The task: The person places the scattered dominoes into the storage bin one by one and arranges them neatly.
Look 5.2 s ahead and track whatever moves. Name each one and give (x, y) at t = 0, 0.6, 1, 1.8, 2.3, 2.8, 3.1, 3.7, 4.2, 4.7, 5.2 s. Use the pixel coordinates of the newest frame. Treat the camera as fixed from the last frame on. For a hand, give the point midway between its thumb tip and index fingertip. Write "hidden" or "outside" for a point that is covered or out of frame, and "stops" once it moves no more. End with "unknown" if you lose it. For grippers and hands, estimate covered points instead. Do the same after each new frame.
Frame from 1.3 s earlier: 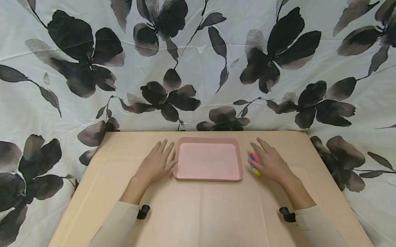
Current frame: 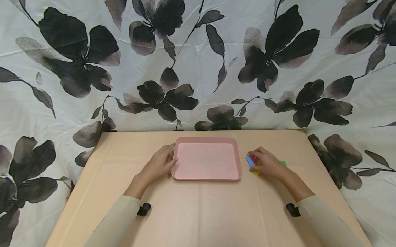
blue domino: (251, 162) (251, 162) (251, 162) (245, 153) (229, 145) (213, 144) (205, 147) (194, 147) (187, 149) (184, 148) (183, 147)
right hand: (249, 163) (249, 164) (249, 163) (243, 154) (228, 146) (210, 145) (202, 148) (191, 150) (185, 150) (181, 147) (180, 148)

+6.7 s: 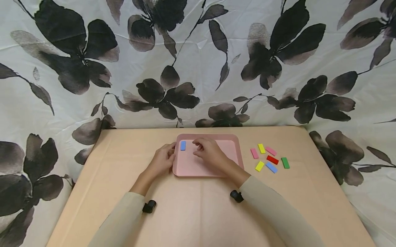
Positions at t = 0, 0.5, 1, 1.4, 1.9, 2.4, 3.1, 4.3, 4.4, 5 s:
blue domino: (271, 167) (271, 167) (271, 166) (271, 166) (271, 166) (270, 169) (269, 170) (237, 147) (232, 146) (211, 141)
right hand: (192, 149) (214, 149) (244, 155) (259, 160) (268, 166) (267, 171) (267, 172) (234, 148) (229, 147) (208, 142)

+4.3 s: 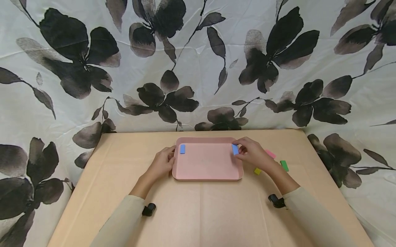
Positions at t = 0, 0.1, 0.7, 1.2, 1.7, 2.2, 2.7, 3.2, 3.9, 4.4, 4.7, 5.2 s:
blue domino: (235, 150) (230, 149) (210, 144) (196, 148) (190, 150) (187, 150) stops
right hand: (233, 151) (228, 149) (207, 145) (193, 149) (186, 150) (185, 151) (184, 151) (184, 150) (184, 149) (188, 149) (196, 150) (218, 150)

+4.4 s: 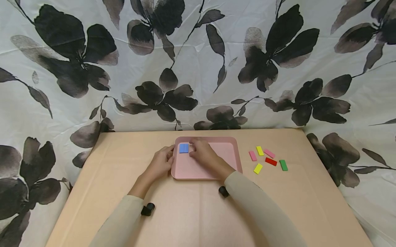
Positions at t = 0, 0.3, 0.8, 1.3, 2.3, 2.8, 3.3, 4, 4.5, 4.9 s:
pink domino: (252, 156) (252, 156) (252, 156) (252, 155) (252, 153) (252, 155) (249, 151) (229, 144) (210, 144) (200, 148)
right hand: (187, 148) (195, 149) (217, 148) (241, 150) (250, 154) (251, 156) (247, 152) (226, 146) (208, 145) (198, 149)

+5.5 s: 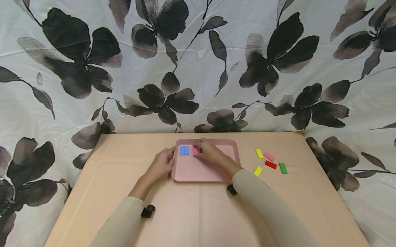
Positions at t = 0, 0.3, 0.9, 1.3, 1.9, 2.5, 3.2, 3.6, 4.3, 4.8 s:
right hand: (192, 152) (190, 150) (189, 152) (189, 152) (190, 152) (189, 152) (190, 152) (190, 153) (208, 148) (239, 153)

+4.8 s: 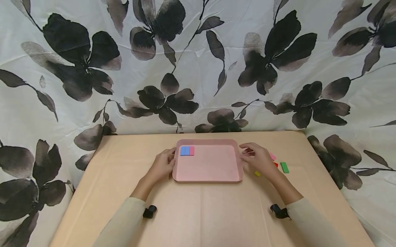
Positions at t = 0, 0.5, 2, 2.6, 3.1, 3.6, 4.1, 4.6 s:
pink domino: (272, 156) (272, 156) (270, 154) (269, 153) (267, 152) (259, 148) (244, 146) (228, 146)
right hand: (240, 153) (269, 151) (268, 154) (268, 154) (266, 152) (258, 149) (242, 148) (225, 148)

